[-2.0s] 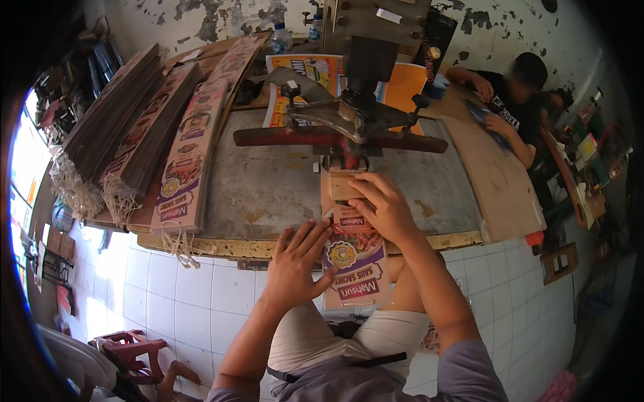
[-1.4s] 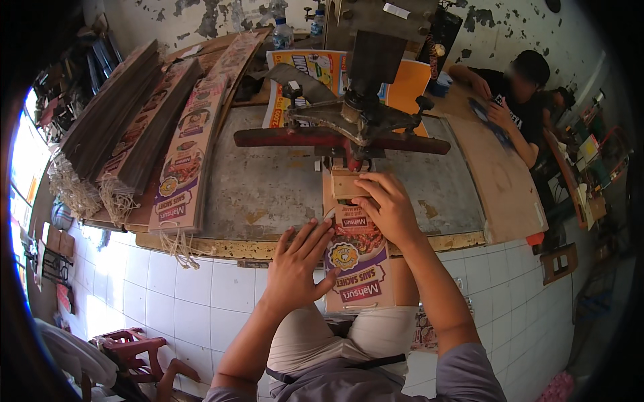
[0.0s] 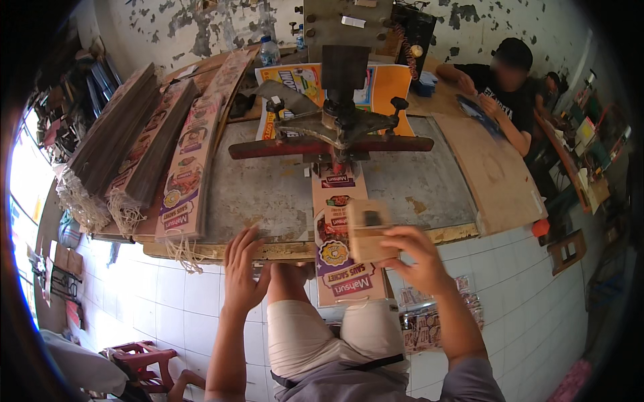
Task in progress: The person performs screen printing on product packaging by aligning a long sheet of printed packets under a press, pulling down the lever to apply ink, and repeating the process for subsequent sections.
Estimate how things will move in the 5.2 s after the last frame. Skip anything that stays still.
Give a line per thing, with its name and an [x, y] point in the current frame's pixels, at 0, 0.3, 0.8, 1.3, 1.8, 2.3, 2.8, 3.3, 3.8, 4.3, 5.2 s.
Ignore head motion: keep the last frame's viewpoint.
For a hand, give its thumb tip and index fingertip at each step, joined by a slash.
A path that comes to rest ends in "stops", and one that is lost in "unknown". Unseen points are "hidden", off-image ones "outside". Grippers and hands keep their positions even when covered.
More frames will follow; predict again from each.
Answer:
small wooden block: [369, 230] [481, 166] [489, 153] stops
left hand: [266, 264]/[261, 238] [262, 280]/[243, 254] [266, 276]/[241, 258] [265, 269]/[239, 258] stops
right hand: [385, 262]/[385, 244] [483, 177]/[488, 168] [492, 162]/[495, 154] [464, 180]/[469, 168] [449, 203]/[453, 197] stops

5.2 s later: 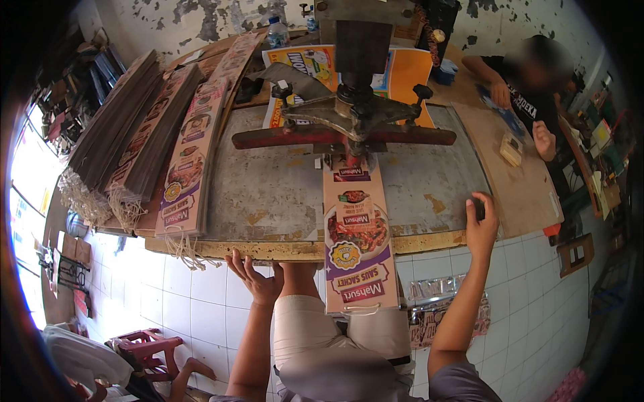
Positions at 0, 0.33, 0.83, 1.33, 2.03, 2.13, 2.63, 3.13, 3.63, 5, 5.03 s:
left hand: [271, 261]/[244, 253] [272, 261]/[245, 253] [272, 261]/[245, 253] [273, 260]/[245, 252] [276, 263]/[254, 250] [277, 261]/[257, 248] [279, 263]/[263, 247] [281, 262]/[266, 247] [277, 267]/[262, 250] [333, 105]/[339, 109] [333, 104]/[339, 108]
right hand: [471, 201]/[476, 196] [471, 202]/[476, 196] [469, 202]/[474, 196] [469, 202]/[475, 197] [471, 198]/[476, 193] [471, 198]/[476, 193] [475, 198]/[479, 192] [477, 200]/[480, 195] [466, 217]/[470, 209] [369, 312]/[368, 280] [369, 311]/[368, 280]

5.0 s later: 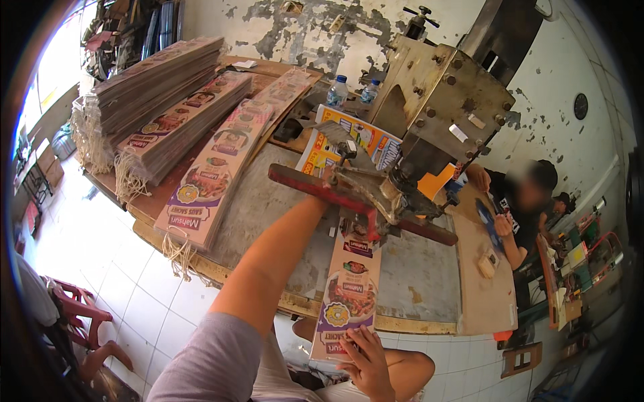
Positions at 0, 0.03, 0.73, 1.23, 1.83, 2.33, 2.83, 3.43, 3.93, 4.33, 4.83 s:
long pink printed Mahsuri strip with string loop: [352, 290] [352, 290] [358, 270] [357, 257] [351, 250] [356, 252] stops
left hand: [353, 177]/[355, 181] [353, 176]/[355, 181] [344, 162]/[346, 167] [346, 168]/[348, 168] [325, 205]/[329, 191] [330, 213]/[333, 205] [327, 210]/[336, 199] [328, 211]/[333, 203] [319, 257]/[324, 231] [333, 287]/[337, 253] [331, 285]/[335, 251]
right hand: [332, 368]/[341, 341] [333, 368]/[341, 341] [347, 348]/[354, 321] [345, 326]/[354, 298] [340, 316]/[351, 289] [341, 315]/[354, 290] [343, 311]/[354, 287] [346, 314]/[353, 288] [342, 315]/[354, 290] [363, 305]/[380, 274] [360, 305]/[378, 274]

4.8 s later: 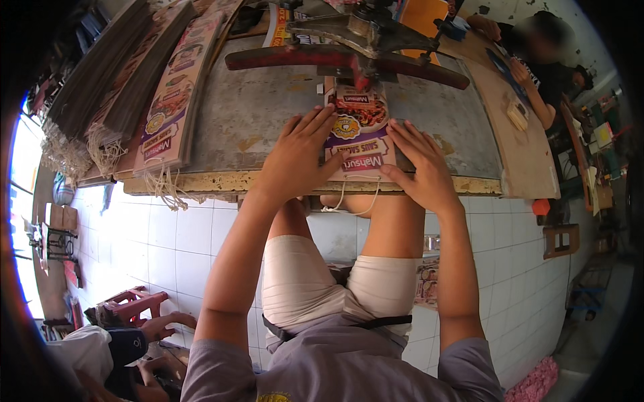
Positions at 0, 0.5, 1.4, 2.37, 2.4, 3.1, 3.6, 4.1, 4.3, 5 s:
small wooden block: [517, 115] [517, 115] [517, 115] [517, 115] [517, 115] [517, 115] [517, 115] [518, 115] [515, 114] [402, 154]
right hand: [381, 170]/[393, 128] [380, 172]/[393, 129] [381, 175]/[393, 130] [379, 177]/[392, 131] [378, 178]/[392, 131] [377, 177]/[390, 132] [387, 172]/[394, 135] [514, 129]/[519, 116] [515, 127]/[518, 115] [422, 199]/[422, 172]

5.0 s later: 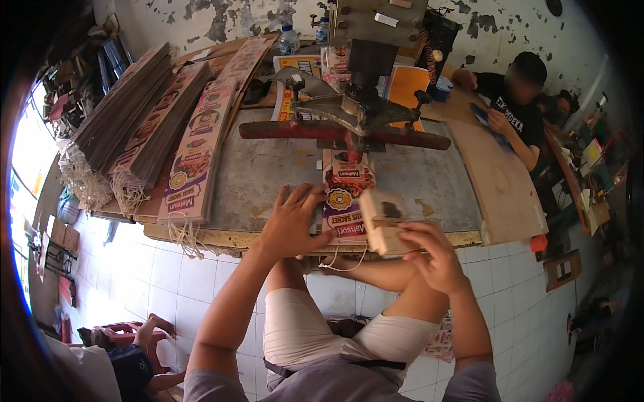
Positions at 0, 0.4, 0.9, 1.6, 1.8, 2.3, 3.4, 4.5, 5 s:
small wooden block: [384, 221] [351, 194] [350, 181] [349, 180] [349, 180] [351, 181] [345, 185] [350, 182] [358, 207]
left hand: [329, 234]/[322, 190] [328, 233]/[321, 194] [331, 236]/[322, 195] [330, 237]/[323, 197] [330, 238]/[323, 197] [329, 239]/[322, 199] [329, 238]/[319, 197] [326, 236]/[322, 193] [328, 258]/[330, 224]
right hand: [404, 256]/[402, 234] [364, 223]/[359, 203] [362, 200]/[357, 183] [361, 202]/[359, 183] [362, 202]/[360, 183] [366, 198]/[368, 183] [373, 188]/[371, 168] [370, 198]/[373, 174] [369, 240]/[370, 211]

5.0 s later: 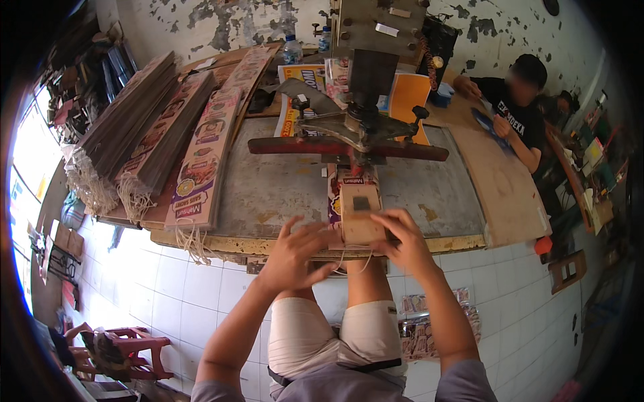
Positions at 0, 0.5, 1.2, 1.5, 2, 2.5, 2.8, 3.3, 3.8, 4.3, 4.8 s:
small wooden block: [361, 213] [495, 181] [500, 171] [500, 171] [497, 168] stops
left hand: [333, 264]/[334, 231] [282, 280]/[260, 254] [282, 268]/[256, 257] [282, 268]/[256, 256] [281, 268]/[256, 256] [281, 267]/[255, 255] [281, 267]/[255, 255] [281, 267]/[258, 254] [282, 267]/[258, 256] [283, 267]/[259, 255] [284, 267]/[262, 254]
right hand: [373, 246]/[374, 217] [498, 190]/[504, 182] [507, 189]/[508, 177] [507, 185]/[510, 173] [502, 183]/[508, 173] [502, 186]/[510, 175] [503, 187]/[510, 177] [507, 187]/[515, 177] [400, 258]/[405, 236] [391, 265]/[399, 245] [390, 266]/[401, 245]

